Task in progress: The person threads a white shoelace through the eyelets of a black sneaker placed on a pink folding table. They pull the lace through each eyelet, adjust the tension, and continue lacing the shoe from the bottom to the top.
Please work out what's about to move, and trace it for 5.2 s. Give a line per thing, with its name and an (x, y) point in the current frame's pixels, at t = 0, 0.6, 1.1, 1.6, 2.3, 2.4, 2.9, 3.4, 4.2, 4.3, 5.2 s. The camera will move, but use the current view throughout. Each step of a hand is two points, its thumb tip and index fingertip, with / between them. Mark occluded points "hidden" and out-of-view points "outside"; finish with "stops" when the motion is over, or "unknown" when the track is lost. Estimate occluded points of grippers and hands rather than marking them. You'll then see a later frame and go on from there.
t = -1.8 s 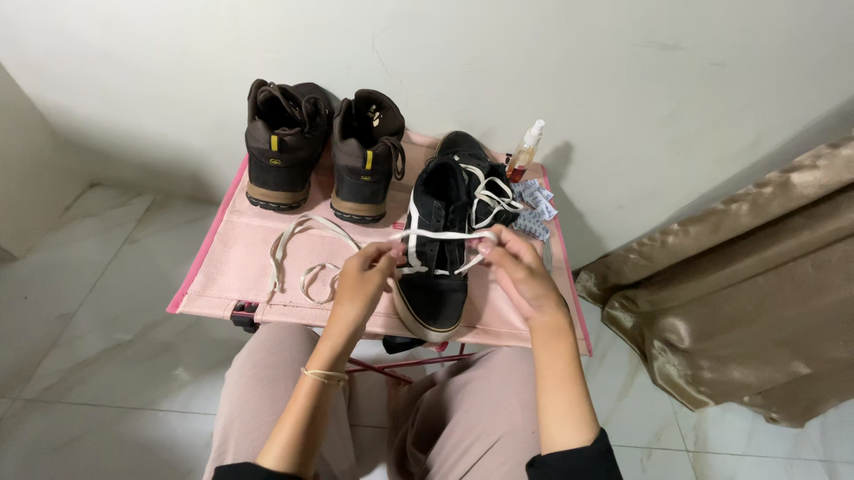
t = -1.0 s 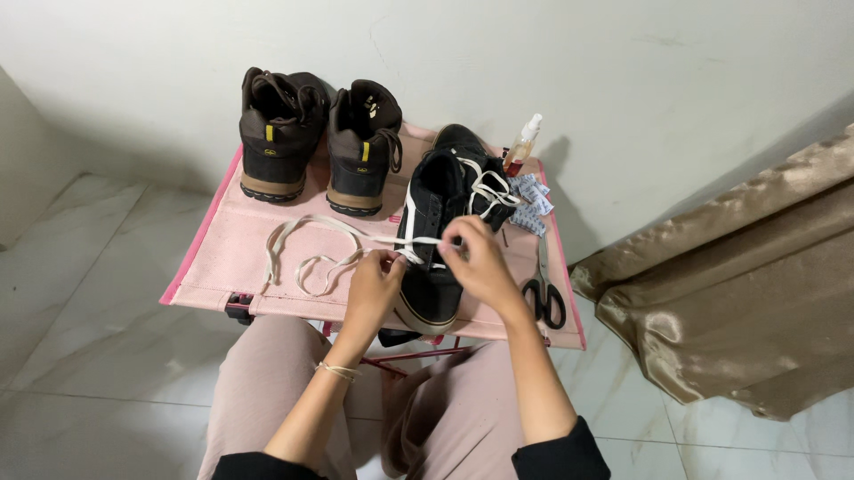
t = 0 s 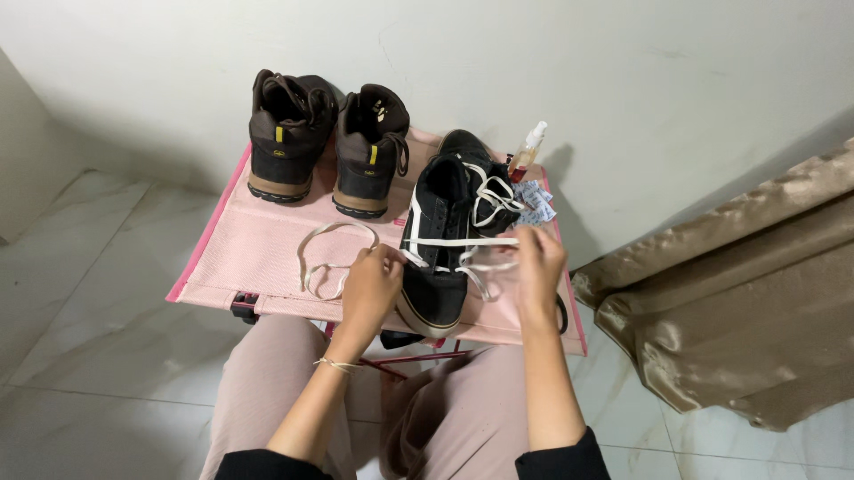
black sneaker with white stripe: (435, 245) (437, 246) (417, 257) stops
white shoelace: (430, 243) (384, 246) (357, 232) (400, 224) (439, 255) (442, 250) (433, 244) (432, 241) (435, 244) (433, 240) (449, 247)
left hand: (395, 264)/(402, 263) (416, 263)/(392, 245) (400, 259)/(376, 237) (415, 239)/(416, 209) (425, 272)/(427, 269) (442, 272)/(443, 271) (386, 245)/(397, 250) (414, 241)/(420, 246) (411, 247)/(413, 251) (392, 238)/(400, 243) (447, 253)/(448, 246)
right hand: (507, 233)/(494, 236) (448, 256)/(464, 254) (432, 273)/(450, 262) (411, 285)/(424, 279) (474, 246)/(482, 247) (474, 244)/(485, 245) (521, 224)/(503, 226) (494, 227)/(465, 236) (466, 241)/(469, 220) (477, 239)/(481, 219) (456, 246)/(461, 224)

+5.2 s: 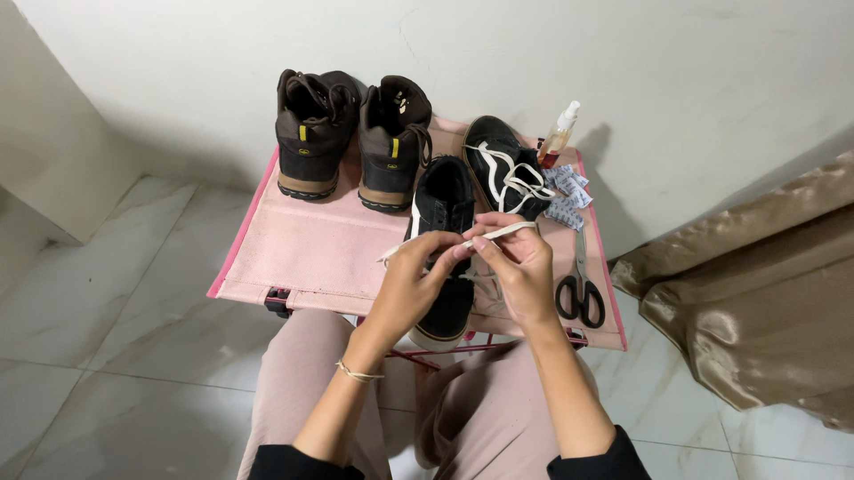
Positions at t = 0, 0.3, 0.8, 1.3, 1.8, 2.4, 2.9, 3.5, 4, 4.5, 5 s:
white shoelace: (470, 241) (465, 239) (461, 236) (453, 232) (453, 237) (456, 247) (452, 247) (469, 247) (478, 286) (477, 287) (454, 257)
left hand: (467, 248)/(469, 240) (456, 242)/(457, 246) (438, 243)/(439, 243) (391, 228)/(393, 231) (362, 222)/(350, 204) (440, 254)/(437, 259) (442, 251)/(440, 255) (440, 257)/(438, 264) (463, 310)/(462, 306) (463, 309)/(458, 309) (454, 250)/(452, 238)
right hand: (477, 240)/(483, 217) (463, 248)/(467, 221) (495, 222)/(480, 222) (533, 213)/(522, 207) (517, 216)/(506, 214) (524, 223)/(511, 216) (465, 245)/(454, 272) (518, 217)/(509, 220) (519, 220)/(509, 216) (517, 216)/(497, 218) (457, 264)/(456, 283)

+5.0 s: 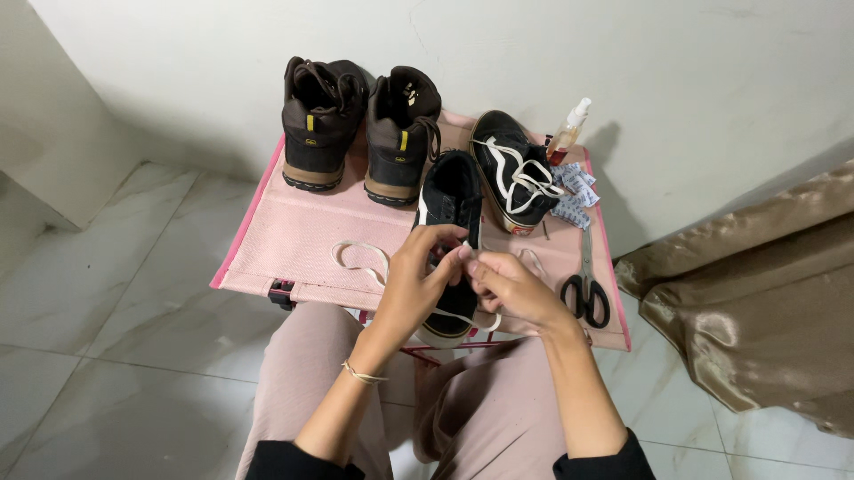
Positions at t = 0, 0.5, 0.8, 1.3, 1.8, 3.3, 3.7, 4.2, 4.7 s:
white shoelace: (464, 253) (469, 256) (474, 266) (472, 267) (474, 268) (475, 268) (475, 268) (475, 269) (443, 257)
left hand: (465, 247)/(463, 234) (467, 244)/(468, 243) (441, 267)/(441, 263) (452, 270)/(452, 263) (455, 267)/(455, 262) (457, 271)/(457, 263) (456, 270)/(458, 259) (455, 267)/(454, 261) (401, 231)/(408, 233)
right hand: (466, 261)/(464, 280) (477, 248)/(475, 244) (481, 261)/(474, 257) (478, 269)/(473, 266) stops

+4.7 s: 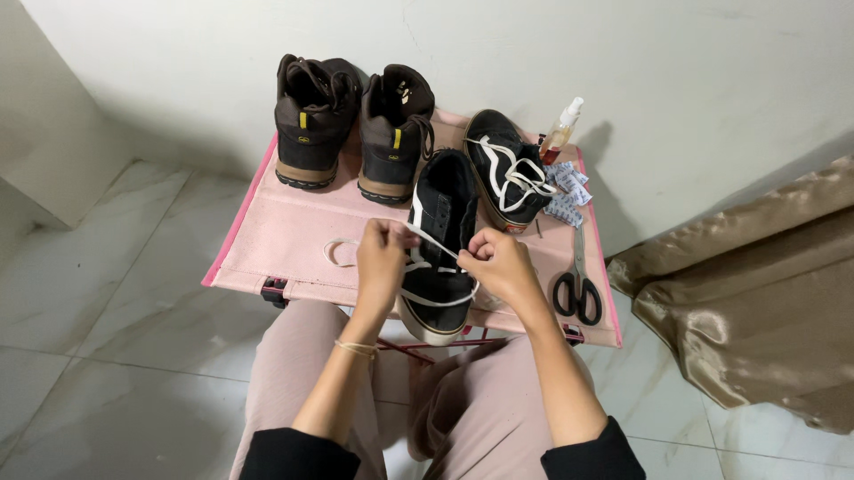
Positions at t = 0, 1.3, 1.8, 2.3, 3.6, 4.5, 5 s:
left hand: (394, 227)/(401, 229) (426, 237)/(420, 235) (415, 239)/(414, 241) (432, 257)/(428, 237) (427, 230)/(409, 223) (433, 241)/(417, 240) (415, 237)/(409, 228)
right hand: (458, 259)/(470, 259) (457, 255)/(466, 262) (457, 258)/(465, 263) (458, 260)/(461, 264) (458, 270)/(452, 257) (458, 261)/(449, 257) (465, 266)/(467, 252)

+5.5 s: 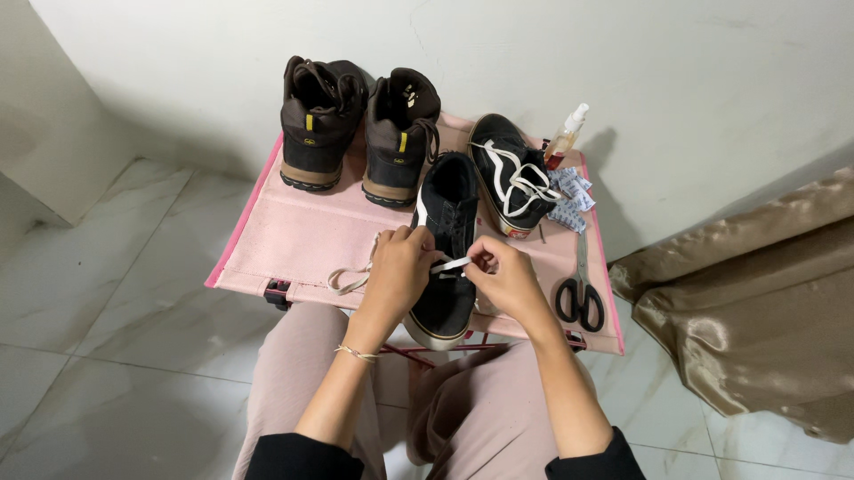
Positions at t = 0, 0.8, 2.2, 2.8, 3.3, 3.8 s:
white shoelace: (450, 265) (444, 265) (446, 266) (434, 261) (424, 261) (466, 249)
left hand: (437, 256)/(429, 252) (440, 258)/(425, 251) (439, 239)/(419, 226) (412, 250)/(400, 249) (367, 285)/(363, 266) (457, 247)/(429, 236)
right hand: (465, 267)/(465, 261) (450, 254)/(467, 266) (461, 263)/(467, 264) (439, 272)/(433, 240) (447, 269)/(439, 255) (482, 255)/(462, 233)

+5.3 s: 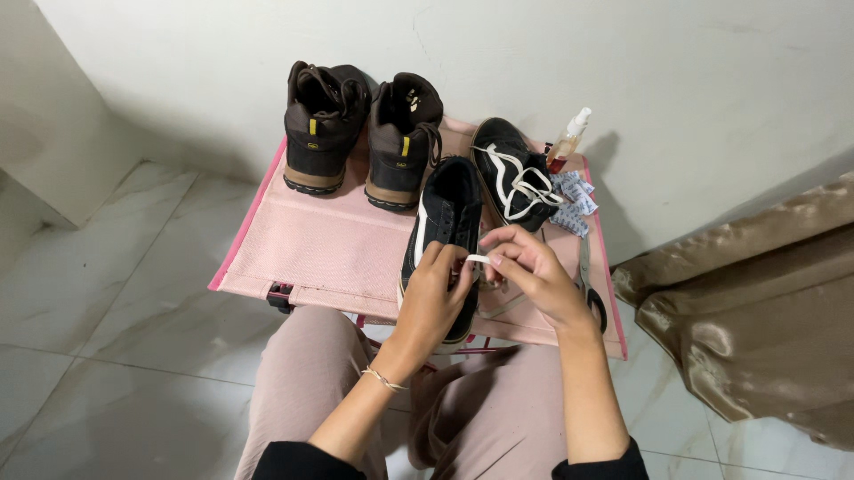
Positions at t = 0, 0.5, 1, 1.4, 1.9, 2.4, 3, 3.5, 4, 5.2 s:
white shoelace: (476, 260) (467, 260) (453, 256) (452, 268) (444, 257) (454, 263) (469, 246) (474, 246) (466, 244) (459, 242)
left hand: (468, 263)/(467, 260) (472, 264)/(471, 257) (420, 239)/(430, 252) (442, 251)/(441, 262) (411, 236)/(403, 253) (446, 242)/(445, 254) (460, 227)/(463, 242) (483, 236)/(481, 235) (466, 231)/(464, 224) (441, 233)/(437, 227)
right hand: (492, 257)/(481, 239) (484, 262)/(475, 235) (487, 260)/(480, 227) (472, 271)/(463, 231) (481, 263)/(475, 220) (473, 261)/(459, 213) (485, 240)/(469, 202) (485, 241)/(471, 192) stops

